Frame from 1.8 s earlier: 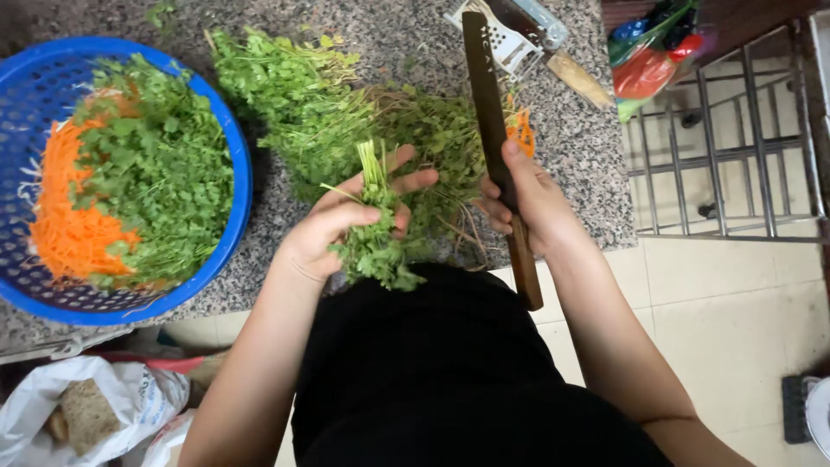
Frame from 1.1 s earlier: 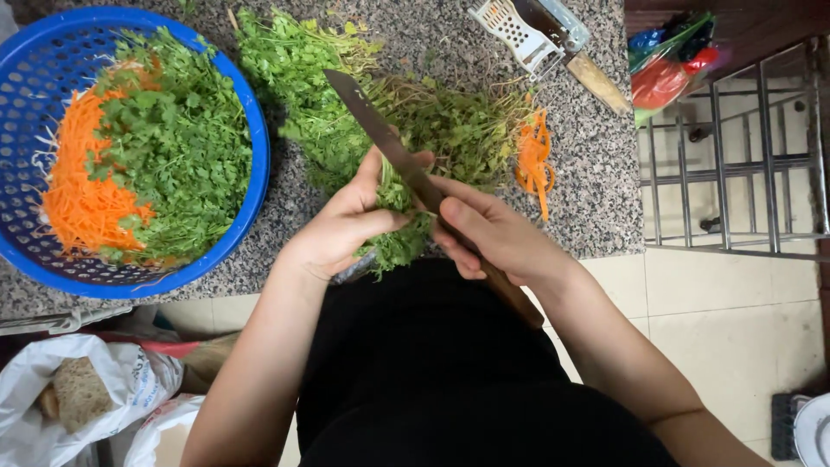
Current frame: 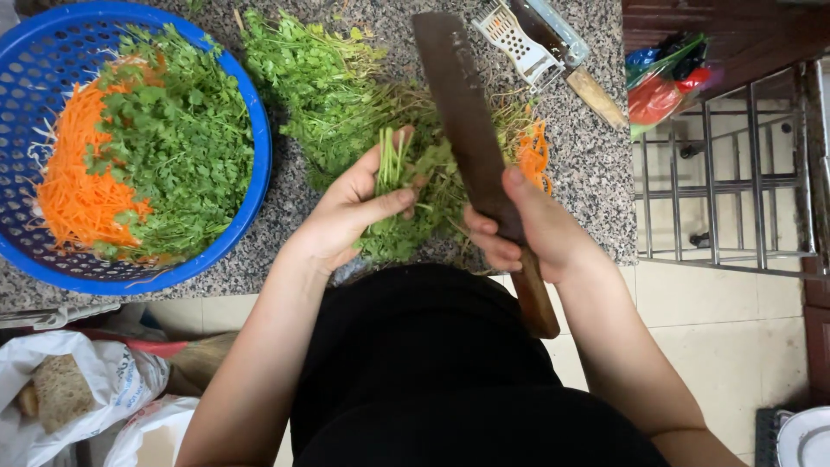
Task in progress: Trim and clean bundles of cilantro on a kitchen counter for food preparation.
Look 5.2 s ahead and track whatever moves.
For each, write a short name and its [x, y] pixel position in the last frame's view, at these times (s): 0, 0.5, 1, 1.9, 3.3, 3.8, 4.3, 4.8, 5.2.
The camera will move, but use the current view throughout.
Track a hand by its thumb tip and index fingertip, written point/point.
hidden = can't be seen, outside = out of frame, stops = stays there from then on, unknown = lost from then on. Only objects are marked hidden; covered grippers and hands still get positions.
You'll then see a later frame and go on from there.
large knife with wooden handle: [485, 175] [558, 166] [522, 174] [543, 180] [567, 188] [577, 193] [557, 205] [545, 196] [519, 181]
bunch of cilantro: [393, 204] [370, 201] [367, 201] [379, 216] hidden hidden hidden hidden hidden
small cilantro sprig: hidden hidden hidden hidden hidden hidden hidden [484, 157] [474, 181]
left hand: [408, 198]/[408, 134] [350, 144]/[401, 136] [361, 173]/[388, 131] [434, 237]/[434, 225] [254, 180]/[215, 121] [451, 140]/[454, 140] [481, 151]/[476, 142] [478, 165]/[469, 160] [468, 160]/[478, 167]
right hand: [509, 162]/[466, 187] [573, 133]/[546, 160] [531, 148]/[514, 172] [560, 159]/[512, 167] [584, 166]/[537, 172] [596, 172]/[551, 178] [572, 183]/[532, 185] [560, 173]/[514, 173] [533, 163]/[509, 191]

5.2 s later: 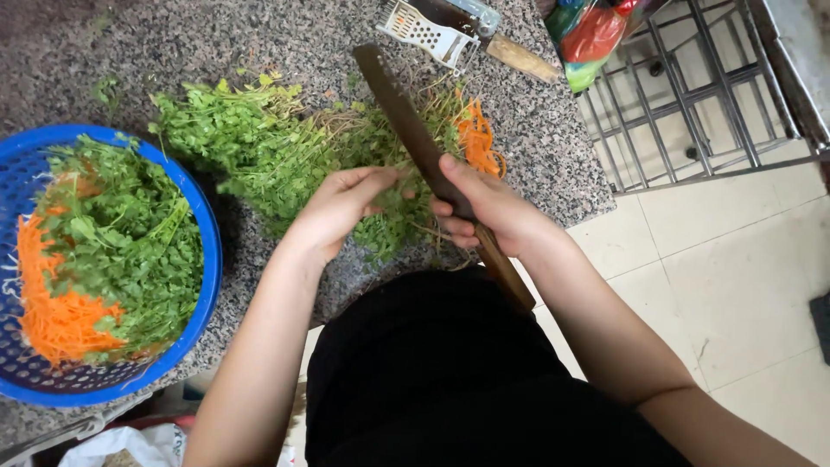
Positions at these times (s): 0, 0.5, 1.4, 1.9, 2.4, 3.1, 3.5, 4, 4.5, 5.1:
large knife with wooden handle: [444, 179] [437, 180] [427, 185] [421, 191] [464, 177] [460, 183] [455, 184] [447, 197] [403, 200] [403, 191]
small cilantro sprig: [406, 191] [396, 192] [395, 195] [398, 197] [309, 215] hidden hidden hidden hidden hidden
left hand: [390, 174]/[407, 174] [381, 183]/[399, 193] [389, 199]/[394, 195] [391, 203]/[391, 192] [277, 202]/[293, 197] [198, 229]/[162, 204] [270, 195]/[277, 193] [360, 208]/[359, 200] [345, 220]/[358, 209] [335, 212]/[347, 210]
right hand: [448, 158]/[440, 191] [448, 158]/[436, 190] [441, 171]/[440, 220] [419, 185]/[398, 180] [458, 143]/[457, 169] [453, 157]/[436, 171] [449, 159]/[430, 173] [440, 175]/[418, 188] [399, 181]/[407, 207] [416, 170]/[397, 206]

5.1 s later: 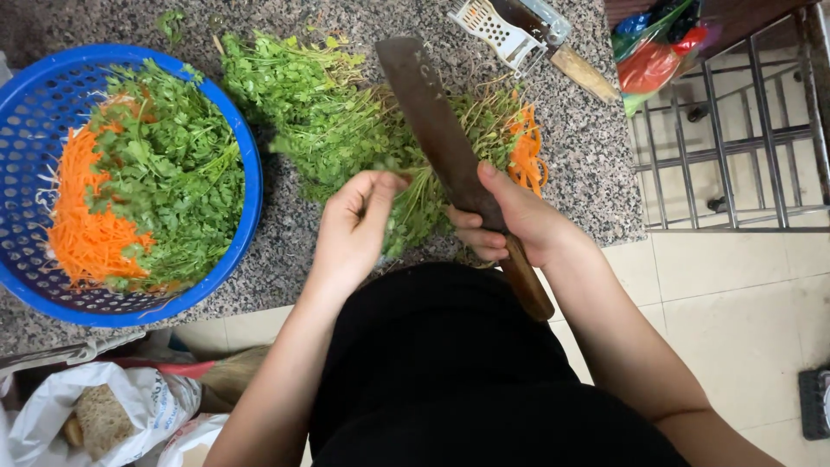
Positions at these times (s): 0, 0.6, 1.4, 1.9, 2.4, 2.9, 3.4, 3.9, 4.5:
large knife with wooden handle: [464, 179] [444, 193] [502, 150] [508, 163] [503, 163] [540, 147] [536, 177] [501, 199] [459, 195]
leafy cilantro sprig: [415, 197] [412, 193] [427, 223] [367, 219] [344, 208] hidden hidden hidden hidden
leafy cilantro sprig: hidden hidden hidden hidden hidden hidden hidden [430, 202] [418, 219]
left hand: [396, 185]/[404, 187] [406, 197]/[409, 192] [433, 202]/[439, 206] [365, 178]/[390, 175] [323, 164]/[368, 155] [216, 146]/[172, 113] [419, 206]/[422, 201] [431, 200]/[424, 199] [409, 192]/[421, 190]
right hand: [482, 161]/[454, 193] [454, 195]/[428, 169] [509, 124]/[493, 147] [522, 113]/[491, 149] [521, 118]/[490, 156] [554, 95]/[521, 128] [548, 127]/[501, 153] [502, 175]/[469, 179] [465, 183]/[444, 197]

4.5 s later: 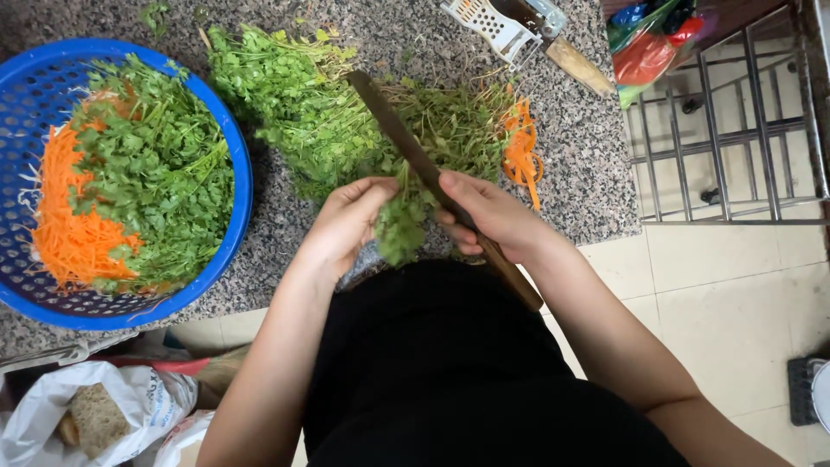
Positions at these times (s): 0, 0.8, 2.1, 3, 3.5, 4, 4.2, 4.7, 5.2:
large knife with wooden handle: [442, 189] [439, 189] [482, 169] [452, 185] [406, 209] [414, 200] [437, 186] [517, 169] [529, 164]
leafy cilantro sprig: [402, 214] [407, 201] [346, 206] [339, 210] [348, 212] [342, 211] [313, 206] hidden hidden
left hand: [393, 187]/[405, 185] [404, 193]/[411, 189] [291, 163]/[342, 144] [313, 164]/[328, 150] [313, 168]/[337, 126] [302, 169]/[314, 126] [282, 167]/[285, 128] [168, 130]/[136, 93] [183, 115]/[121, 80]
right hand: [447, 177]/[428, 192] [444, 179]/[414, 172] [484, 139]/[458, 158] [452, 168]/[420, 176] [420, 210]/[394, 188] [422, 192]/[393, 194] [446, 174]/[425, 187] [509, 134]/[508, 156] [529, 136]/[523, 164]

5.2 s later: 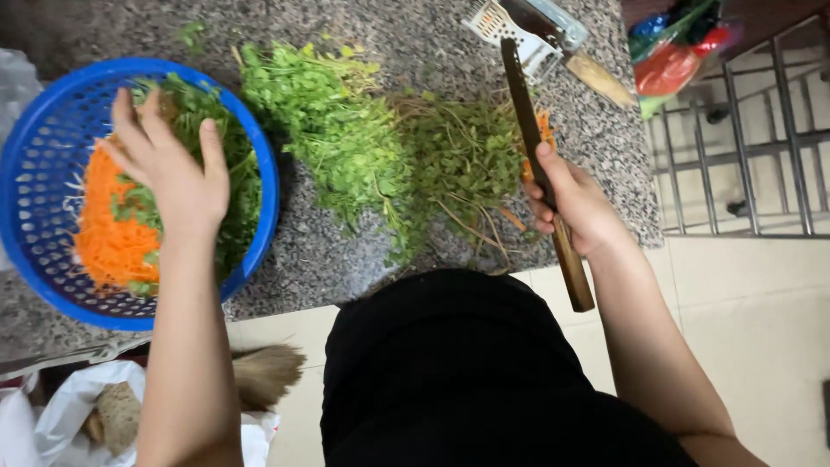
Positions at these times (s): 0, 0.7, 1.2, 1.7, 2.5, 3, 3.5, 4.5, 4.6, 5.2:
large knife with wooden handle: [543, 175] [487, 197] [439, 206] [441, 203] [438, 192] [439, 194] [432, 204] [434, 200] [434, 199] [441, 202]
thin cilantro sprig: hidden [401, 220] [409, 215] [401, 213] [403, 217] [404, 227] [401, 231] [380, 219] [375, 213] [385, 193]
left hand: [210, 123]/[154, 91] [387, 213]/[389, 217] [395, 204]/[402, 200] [389, 201]/[385, 198] [384, 194]/[400, 190] [392, 212]/[399, 197] [388, 215]/[387, 195] [370, 199]/[374, 188] [370, 202]/[378, 189] [383, 201]/[393, 191]
right hand: [544, 147]/[538, 175] [481, 183]/[460, 185] [443, 203]/[414, 192] [447, 187]/[442, 215] [453, 179]/[433, 213] [448, 180]/[451, 214] [442, 202]/[418, 212] [446, 203]/[423, 186] stops

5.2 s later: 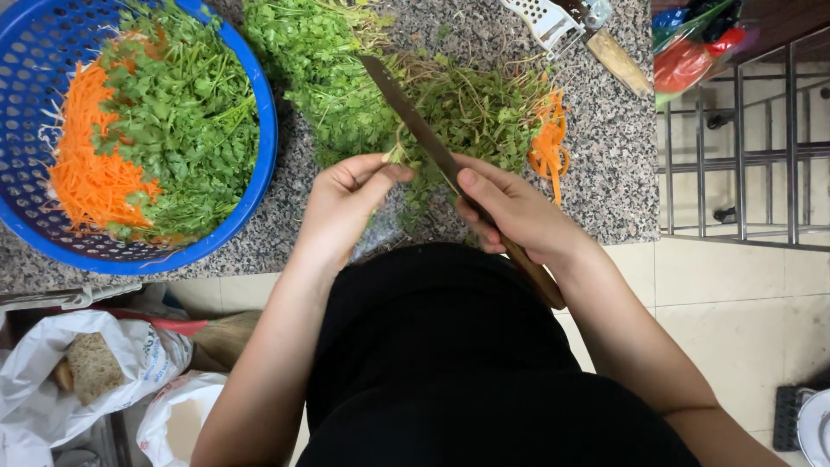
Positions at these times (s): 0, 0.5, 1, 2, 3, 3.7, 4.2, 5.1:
large knife with wooden handle: [458, 179] [449, 181] [495, 198] [532, 164] [432, 177] [555, 171] [544, 163] [531, 173]
thin cilantro sprig: [398, 165] [416, 168] [435, 202] [299, 141] [365, 131] hidden hidden hidden
left hand: [396, 172]/[407, 163] [415, 178]/[418, 171] [451, 194]/[448, 188] [270, 115]/[290, 104] [349, 130]/[355, 109] [198, 80]/[179, 58] [224, 90]/[206, 54] [363, 90]/[356, 88]
right hand: [464, 179]/[439, 160] [453, 182]/[434, 160] [478, 142]/[466, 130] [542, 127]/[497, 140] [438, 174]/[413, 151] [560, 128]/[551, 161] [549, 128]/[538, 154] [535, 149]/[509, 154]

